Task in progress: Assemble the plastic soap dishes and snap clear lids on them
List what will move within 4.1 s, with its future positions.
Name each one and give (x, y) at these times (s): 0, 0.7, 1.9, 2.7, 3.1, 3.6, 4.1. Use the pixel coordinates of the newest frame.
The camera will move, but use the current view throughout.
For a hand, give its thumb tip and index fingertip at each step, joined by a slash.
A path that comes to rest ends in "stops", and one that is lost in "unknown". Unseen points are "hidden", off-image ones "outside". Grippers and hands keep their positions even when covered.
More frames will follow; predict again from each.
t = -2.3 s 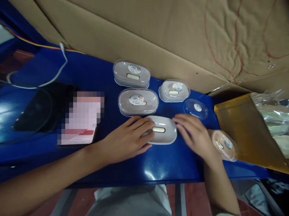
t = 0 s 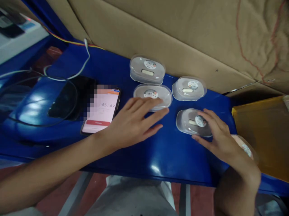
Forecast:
gray slotted soap tray: (194, 124) (218, 118) stops
gray slotted soap tray: (153, 98) (166, 131) (183, 109) (195, 124) stops
gray slotted soap tray: (147, 71) (147, 71) (147, 71) (147, 71) (147, 71) (147, 71) (156, 82)
gray slotted soap tray: (189, 90) (189, 90) (189, 90) (189, 90) (189, 90) (189, 90) (182, 99)
clear lid with sticker: (196, 122) (221, 114) stops
clear lid with sticker: (153, 95) (158, 102) (155, 114) stops
clear lid with sticker: (148, 67) (148, 67) (148, 67) (148, 67) (148, 67) (151, 71) (139, 65)
clear lid with sticker: (191, 86) (191, 86) (191, 86) (191, 86) (191, 86) (183, 94) (208, 97)
cream soap dish base: (193, 124) (214, 116) (214, 116) hidden hidden hidden hidden
cream soap dish base: hidden (167, 131) (167, 135) (162, 144) stops
left hand: (158, 123)/(167, 111) (154, 111)/(158, 98) (162, 158)/(172, 139) (117, 77)/(154, 87) (133, 73)/(158, 79) (150, 82)/(156, 61) (154, 75)/(157, 71)
right hand: (194, 134)/(198, 113) (171, 141)/(173, 121) (183, 124)/(179, 116) (245, 124)/(213, 100) (203, 101)/(194, 89) (190, 97)/(184, 89) (181, 106)/(179, 101)

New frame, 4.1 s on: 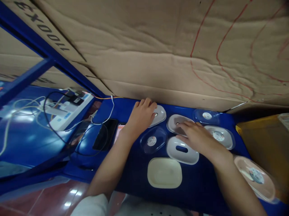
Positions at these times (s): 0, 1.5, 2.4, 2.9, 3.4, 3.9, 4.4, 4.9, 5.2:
gray slotted soap tray: (219, 139) (219, 139) (219, 139) (219, 139) (219, 122) (189, 115) (179, 110) stops
gray slotted soap tray: (182, 150) (182, 150) (182, 150) (182, 150) (182, 150) (182, 150) (182, 150) (171, 165) (166, 170)
gray slotted soap tray: (156, 115) (157, 108) stops
pink slotted soap tray: (254, 178) (243, 173) (212, 170) (227, 170) (218, 147) (216, 138) stops
clear lid with sticker: (219, 136) (219, 136) (225, 143) (221, 135) (232, 130) stops
clear lid with sticker: (142, 108) (133, 109) stops
clear lid with sticker: (256, 176) (248, 172) (246, 164) stops
cream soap dish base: hidden hidden hidden hidden (222, 122) (204, 123) stops
cream soap dish base: hidden hidden (212, 170) (211, 178) (211, 178) (206, 175) (214, 163) stops
left hand: (153, 113)/(155, 108) (195, 152)/(202, 144) (225, 144)/(225, 131) (215, 147)/(222, 126) (225, 120)/(211, 128) (191, 127)/(187, 118) (161, 186)/(166, 171) (159, 175)/(162, 161) (154, 178)/(158, 163)
right hand: (179, 132)/(177, 126) (240, 177)/(247, 158) (212, 184)/(208, 168) (241, 188)/(236, 176) (224, 162)/(219, 154) (203, 185)/(199, 169) (189, 175)/(179, 164) (183, 183)/(171, 174) (176, 189)/(167, 180)

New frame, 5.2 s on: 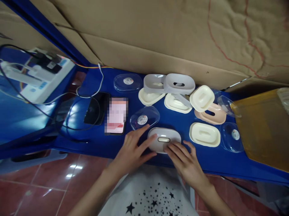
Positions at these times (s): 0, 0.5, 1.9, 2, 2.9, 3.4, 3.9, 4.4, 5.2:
gray slotted soap tray: (179, 83) (179, 83) (179, 83) (179, 83) (179, 83) (179, 83) (179, 83) (179, 83) (157, 108)
gray slotted soap tray: (164, 140) (165, 141) (172, 128) (172, 129) (175, 121) (187, 117) stops
gray slotted soap tray: (154, 83) (154, 83) (154, 83) (154, 83) (151, 90) (158, 129) (158, 135) (158, 134) (161, 137)
clear lid with sticker: (144, 119) (154, 121) (171, 126) (171, 126) (175, 119) (187, 115) stops
cream soap dish base: (150, 97) (150, 97) (154, 97) (154, 98) (151, 101) (155, 136) (158, 136) (158, 135) (160, 137)
left hand: (152, 148)/(156, 134) (151, 135)/(154, 117) (156, 104)/(151, 87) (159, 100)/(153, 81) (150, 106)/(150, 93) (146, 144)/(152, 132) (148, 144)/(150, 123) (150, 143)/(155, 127) (145, 113)/(161, 94)
right hand: (172, 156)/(163, 149) (178, 150)/(179, 136) (179, 143)/(180, 131) (179, 146)/(179, 135) (180, 139)/(183, 127) (169, 145)/(165, 135) (168, 149)/(160, 140) (164, 150)/(158, 140) (169, 149)/(164, 141)

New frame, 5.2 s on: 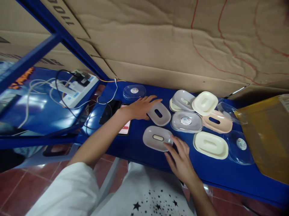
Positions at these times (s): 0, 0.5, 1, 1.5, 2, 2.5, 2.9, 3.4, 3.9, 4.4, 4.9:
gray slotted soap tray: (158, 113) (158, 124) (154, 100) stops
gray slotted soap tray: (158, 138) (157, 140) (157, 140) (156, 133) (151, 118) (151, 118) (151, 118) (151, 118) (159, 140) (155, 142) (156, 140)
clear lid with sticker: (239, 147) (239, 147) (239, 147) (239, 147) (234, 148) (189, 149) (182, 148) (213, 150) (198, 147) (154, 140) (155, 138)
cream soap dish base: (158, 138) (157, 139) (157, 139) (156, 133) (152, 118) (152, 118) (152, 118) (151, 118) (159, 140) hidden hidden
cream soap dish base: (211, 145) (211, 145) (211, 145) (202, 148) (201, 150) (184, 150) (180, 148) stops
left hand: (148, 117)/(162, 101) (153, 137)/(155, 115) (152, 109)/(150, 95) (151, 141)/(157, 129) (181, 159)/(191, 156) (168, 153)/(175, 149) (169, 153)/(178, 144) (152, 131)/(155, 121) (152, 149)/(156, 145) (148, 150)/(153, 136) (149, 150)/(149, 134)
right hand: (168, 153)/(163, 144) (170, 153)/(177, 141) (185, 155)/(185, 143) (194, 164)/(189, 154) (225, 151)/(238, 145) (196, 167)/(196, 155) (184, 164)/(182, 155) (211, 163)/(217, 153) (201, 162)/(204, 147) (159, 156)/(156, 145) (160, 153)/(154, 143)

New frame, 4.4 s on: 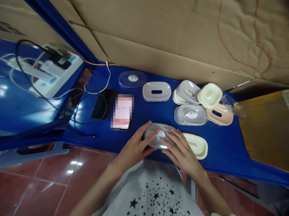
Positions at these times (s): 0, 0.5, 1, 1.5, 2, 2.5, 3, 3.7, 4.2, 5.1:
gray slotted soap tray: (160, 137) (161, 135) (161, 136) (162, 135) (162, 135) (165, 131) (165, 131) (165, 131) (166, 129) (164, 128)
clear lid with sticker: (160, 134) (160, 132) (161, 133) (161, 133) (161, 133) (165, 128) (165, 128) (165, 128) (167, 125) (163, 126)
cream soap dish base: (194, 146) (194, 146) (194, 146) (194, 146) (194, 146) (194, 146) (201, 147) (232, 139) stops
left hand: (153, 145)/(159, 131) (153, 145)/(155, 129) (154, 148)/(156, 128) (155, 146)/(157, 128) (155, 147)/(157, 128) (127, 129)/(126, 118) (159, 143)/(161, 125) (143, 94)/(150, 82) (154, 126)/(164, 109) (156, 138)/(158, 121)
right hand: (165, 150)/(162, 140) (165, 147)/(159, 138) (166, 147)/(157, 139) (170, 147)/(158, 141) (171, 146)/(159, 141) (172, 147)/(171, 136) (202, 152)/(203, 141) (185, 145)/(187, 135) (170, 143)/(172, 129) (174, 143)/(164, 137)

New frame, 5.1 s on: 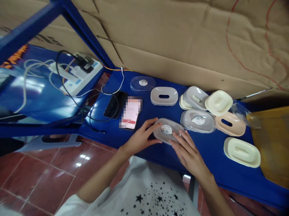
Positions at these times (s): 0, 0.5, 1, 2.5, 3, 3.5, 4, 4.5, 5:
gray slotted soap tray: (164, 96) (164, 96) (169, 93) (171, 142) (177, 145) (177, 143) (175, 134) (179, 144) (176, 144)
gray slotted soap tray: (168, 132) (164, 138) (155, 130) (166, 96) stops
clear lid with sticker: (143, 83) (143, 83) (143, 83) (162, 119) (162, 116) (159, 116) stops
clear lid with sticker: (168, 130) (163, 135) (154, 128) (166, 94) stops
cream soap dish base: (219, 103) (219, 103) (219, 103) (219, 103) (219, 103) (218, 103) (186, 150) (179, 143) (176, 143)
left hand: (160, 141)/(162, 124) (158, 148)/(160, 133) (150, 137)/(151, 126) (161, 130)/(163, 113) (162, 126)/(164, 112) (167, 153)/(174, 139) (167, 149)/(168, 134) (172, 157)/(174, 144) (166, 157)/(173, 144)
right hand: (177, 148)/(168, 141) (174, 133)/(167, 125) (171, 106)/(170, 99) (178, 158)/(174, 150) (227, 133)/(224, 123) (220, 118)/(218, 112) (170, 162)/(169, 151) (187, 156)/(189, 144) (185, 155)/(179, 147)

